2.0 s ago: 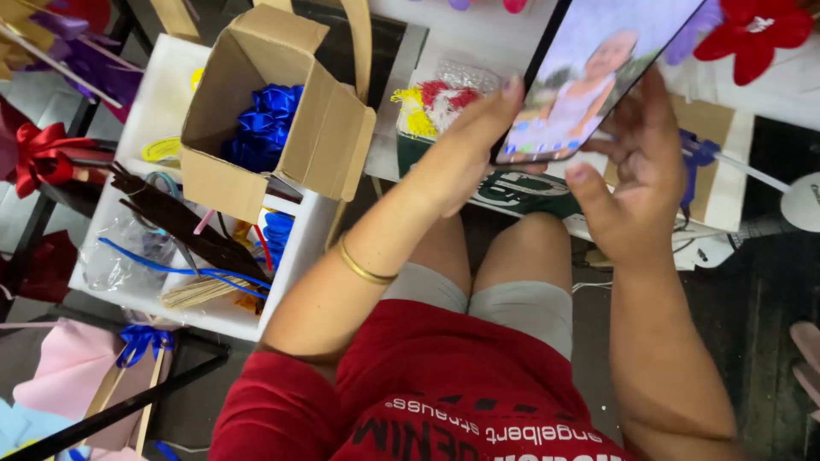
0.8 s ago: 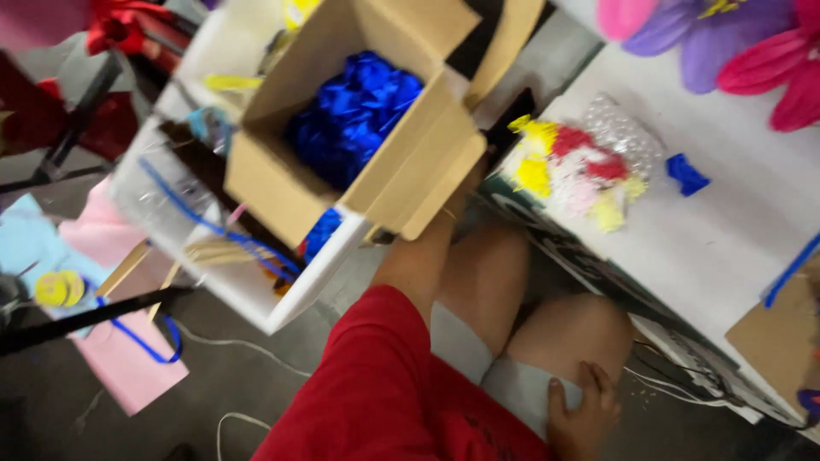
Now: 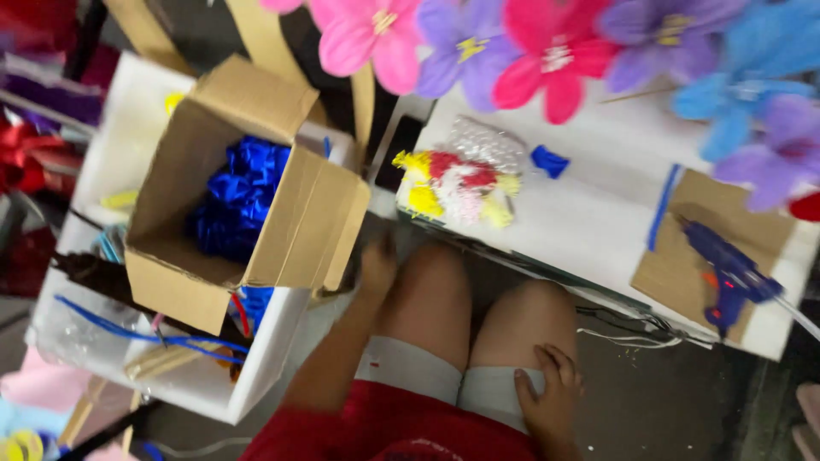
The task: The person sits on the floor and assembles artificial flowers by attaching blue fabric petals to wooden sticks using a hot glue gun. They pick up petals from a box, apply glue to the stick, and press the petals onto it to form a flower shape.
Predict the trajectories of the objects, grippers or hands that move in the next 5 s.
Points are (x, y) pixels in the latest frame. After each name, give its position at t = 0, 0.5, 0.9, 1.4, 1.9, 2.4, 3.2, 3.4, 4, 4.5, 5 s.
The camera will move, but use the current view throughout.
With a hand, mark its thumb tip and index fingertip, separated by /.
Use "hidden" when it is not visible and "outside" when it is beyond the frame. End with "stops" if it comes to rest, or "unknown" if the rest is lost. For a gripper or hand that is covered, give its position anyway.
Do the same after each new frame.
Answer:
bunch of blue satin petals: hidden hidden hidden (234, 167) (308, 197) (555, 189) (574, 187) stops
bunch of blue satin petals: hidden hidden hidden hidden hidden hidden hidden hidden hidden (244, 187) (229, 176)
left hand: (390, 241)/(392, 240) (225, 195)/(232, 177) (279, 195)/(272, 171) (225, 176)/(217, 174) (305, 194)/(315, 147) (580, 182)/(573, 172) (264, 184)/(270, 177) (244, 177)/(245, 173) (231, 174)/(227, 161) (232, 176)/(231, 170) (218, 176)/(208, 154)

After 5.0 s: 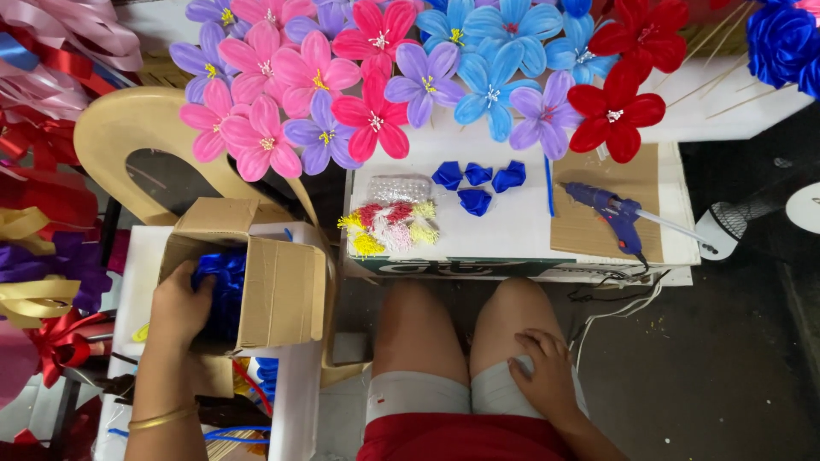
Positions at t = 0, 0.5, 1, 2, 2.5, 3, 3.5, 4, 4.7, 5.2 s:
bunch of blue satin petals: (215, 271) (189, 283) (201, 259) (431, 247) (441, 240) (468, 176) (459, 175) stops
bunch of blue satin petals: hidden hidden hidden hidden hidden hidden hidden hidden (186, 281) (412, 209)
left hand: (210, 277)/(200, 265) (194, 285)/(193, 277) (204, 260)/(205, 258) (432, 245)/(433, 244) (442, 239)/(445, 228) (465, 174)/(467, 174) (425, 215)/(424, 200) (268, 307)/(250, 259) (187, 260)/(188, 267) (424, 202)/(424, 193)

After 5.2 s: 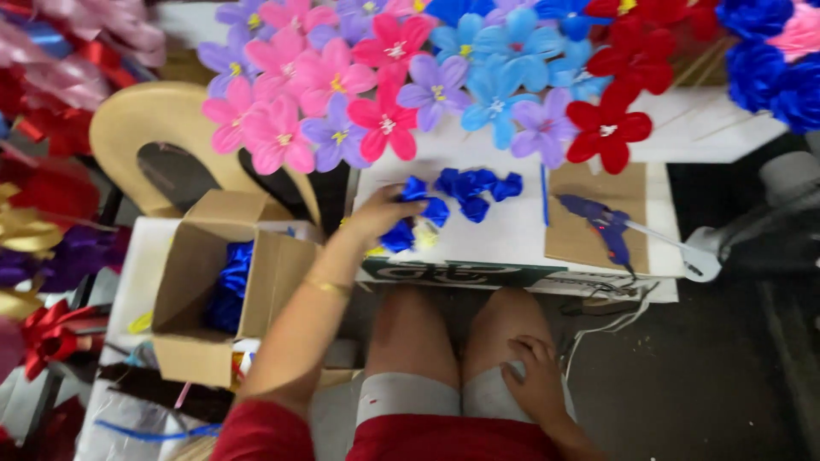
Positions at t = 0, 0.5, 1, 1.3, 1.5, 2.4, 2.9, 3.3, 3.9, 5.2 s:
bunch of blue satin petals: (414, 214) (451, 197) (458, 183) hidden hidden hidden hidden hidden hidden hidden
left hand: (426, 207)/(426, 199) (460, 168)/(452, 163) (443, 152)/(441, 155) (443, 152)/(444, 151) (437, 160)/(440, 159) (402, 355)/(383, 317) (370, 396)/(364, 382) (203, 426)/(207, 418) outside (180, 398)/(201, 401)
right hand: (505, 364)/(509, 341) (507, 366)/(507, 345) (505, 365)/(507, 343) (505, 365)/(506, 342) (506, 364)/(507, 344) (504, 367)/(508, 345) (503, 356)/(525, 319) (496, 359)/(519, 319) (489, 362)/(515, 321) (492, 347)/(505, 319)

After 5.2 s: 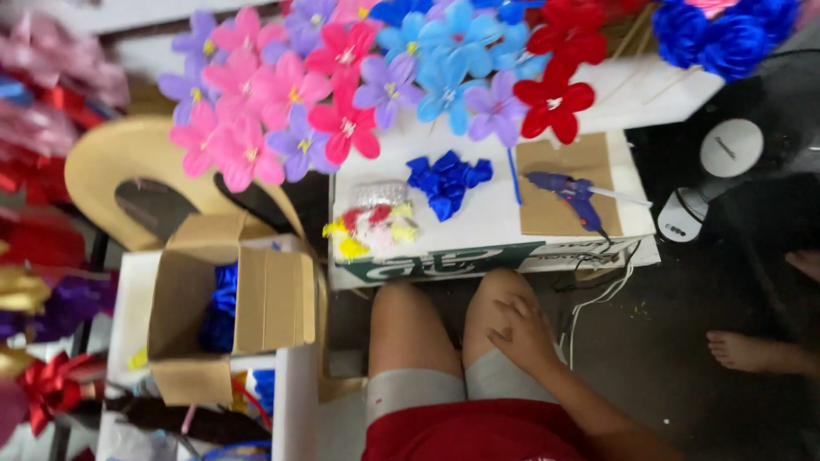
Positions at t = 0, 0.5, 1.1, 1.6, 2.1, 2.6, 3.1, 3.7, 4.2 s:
wooden stick: hidden (353, 379) (387, 270) (408, 300) (387, 305) (394, 281) (415, 266) (419, 269) (375, 307)
single blue satin petal: hidden (446, 209) (452, 228) (430, 317) (416, 316) (438, 277) (469, 272) (471, 276) (413, 318)
blue hot glue gun: (570, 195) (570, 195) (570, 195) (570, 195) (594, 195) (644, 250) (628, 315) (634, 327) (608, 175)
left hand: (187, 423)/(208, 424) (378, 395)/(383, 404) (412, 272)/(407, 261) (429, 321)/(435, 322) (404, 316)/(414, 319) (419, 280)/(424, 288) (445, 276)/(459, 268) (445, 280)/(461, 271) (395, 323)/(406, 319)
right hand: (486, 328)/(495, 300) (443, 224)/(455, 197) (457, 228)/(455, 216) (572, 234)/(588, 224) (586, 210)/(596, 199) (630, 262)/(627, 272) (612, 331)/(600, 322) (611, 346)/(609, 310) (594, 190)/(610, 179)

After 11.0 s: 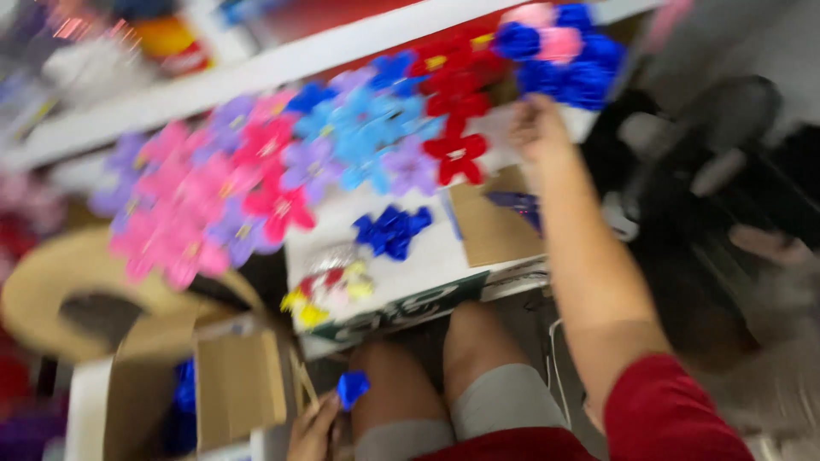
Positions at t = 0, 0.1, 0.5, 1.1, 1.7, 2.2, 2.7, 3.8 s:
wooden stick: hidden (309, 389) (317, 387) (312, 382) (308, 377) (305, 373) (359, 342) (420, 377)
single blue satin petal: hidden (353, 388) (354, 387) (348, 384) (348, 378) (349, 374) (410, 335) (456, 356)
right hand: (527, 93)/(530, 106) (530, 93)/(537, 105) (555, 90)/(548, 82) (537, 88)/(539, 98) (510, 106)/(511, 107) (545, 105)/(546, 112) (438, 342)/(427, 329) (475, 348)/(488, 378)

